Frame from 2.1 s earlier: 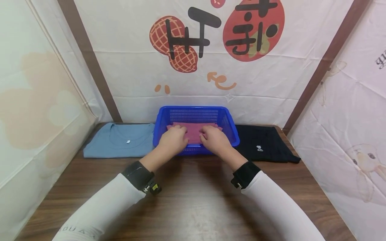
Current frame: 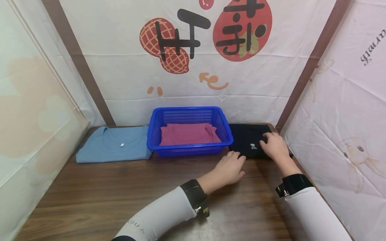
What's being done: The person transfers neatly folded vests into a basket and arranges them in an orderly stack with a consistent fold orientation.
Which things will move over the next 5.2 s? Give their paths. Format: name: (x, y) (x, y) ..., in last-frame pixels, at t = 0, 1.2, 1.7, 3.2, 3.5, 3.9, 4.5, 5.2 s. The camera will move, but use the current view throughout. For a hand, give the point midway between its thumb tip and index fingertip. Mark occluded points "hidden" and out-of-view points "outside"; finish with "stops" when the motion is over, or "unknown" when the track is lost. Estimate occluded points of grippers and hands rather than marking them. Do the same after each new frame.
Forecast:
folded black vest with white logo: (253, 141) (253, 140) (253, 141) (254, 151) (253, 152) (252, 155) (251, 162) (250, 169)
left hand: (236, 166) (232, 156) (231, 159) (229, 165) (230, 166) (229, 171) (229, 179) (230, 189)
right hand: (254, 138) (256, 147) (257, 150) (259, 161) (259, 162) (259, 165) (259, 172) (259, 179)

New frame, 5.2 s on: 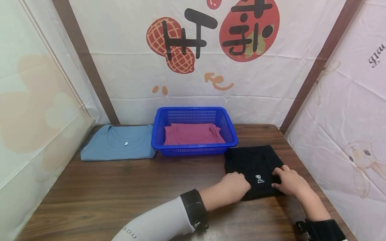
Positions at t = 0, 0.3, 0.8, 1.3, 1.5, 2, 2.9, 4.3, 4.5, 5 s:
folded black vest with white logo: (255, 171) (255, 172) (252, 175) (247, 176) (244, 177) (235, 178) (223, 179) (203, 180) stops
left hand: (234, 190) (232, 192) (228, 197) (221, 201) (218, 202) (209, 203) (194, 202) (170, 202) stops
right hand: (264, 180) (264, 182) (260, 185) (254, 186) (251, 186) (243, 188) (233, 187) (214, 190) stops

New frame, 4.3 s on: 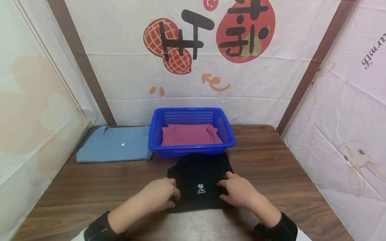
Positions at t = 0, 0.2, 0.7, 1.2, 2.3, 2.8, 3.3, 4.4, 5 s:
folded black vest with white logo: (201, 181) (199, 181) (199, 181) (193, 181) stops
left hand: (167, 203) (165, 203) (165, 203) (159, 204) (157, 204) (157, 204) (157, 204) (155, 182) (158, 184)
right hand: (211, 191) (209, 191) (209, 191) (204, 191) (202, 191) (201, 191) (201, 192) (211, 178) (209, 182)

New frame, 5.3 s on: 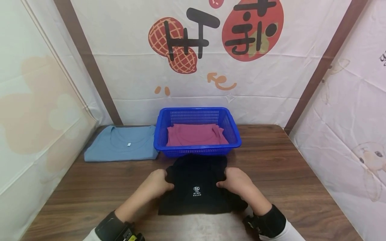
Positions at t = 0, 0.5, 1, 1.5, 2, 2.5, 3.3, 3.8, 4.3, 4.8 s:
folded black vest with white logo: (197, 183) (196, 184) (196, 183) (195, 181) (196, 180) (196, 178) (195, 172) (194, 164) (193, 160) (193, 156)
left hand: (162, 184) (163, 177) (163, 175) (163, 173) (162, 172) (158, 165) (160, 160) (155, 148) stops
right hand: (214, 183) (214, 179) (216, 176) (217, 174) (218, 172) (218, 170) (216, 166) (215, 159) (215, 156) (215, 152)

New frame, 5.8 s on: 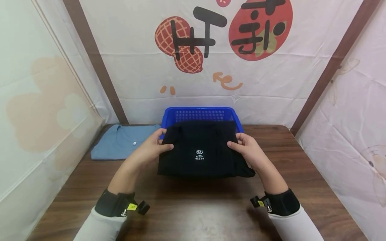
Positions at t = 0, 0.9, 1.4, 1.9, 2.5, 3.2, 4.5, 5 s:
folded black vest with white logo: (200, 148) (201, 140) (201, 135) (202, 131) (202, 128) (203, 125) stops
left hand: (165, 139) (166, 131) (167, 124) (169, 121) (169, 120) (170, 117) stops
right hand: (220, 142) (221, 134) (220, 129) (221, 125) (221, 123) (221, 120) (218, 117) (217, 119)

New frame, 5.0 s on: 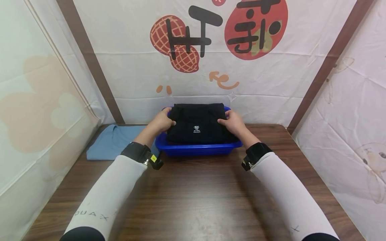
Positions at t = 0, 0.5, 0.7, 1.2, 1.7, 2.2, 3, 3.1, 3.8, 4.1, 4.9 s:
folded black vest with white logo: (197, 124) (197, 126) (198, 126) (197, 127) (196, 128) (196, 129) (197, 130) stops
left hand: (167, 116) (167, 117) (167, 118) (166, 119) (166, 120) (166, 121) (168, 130) (168, 131) stops
right hand: (214, 119) (214, 121) (214, 122) (213, 122) (211, 123) (211, 124) (211, 126) (211, 126) stops

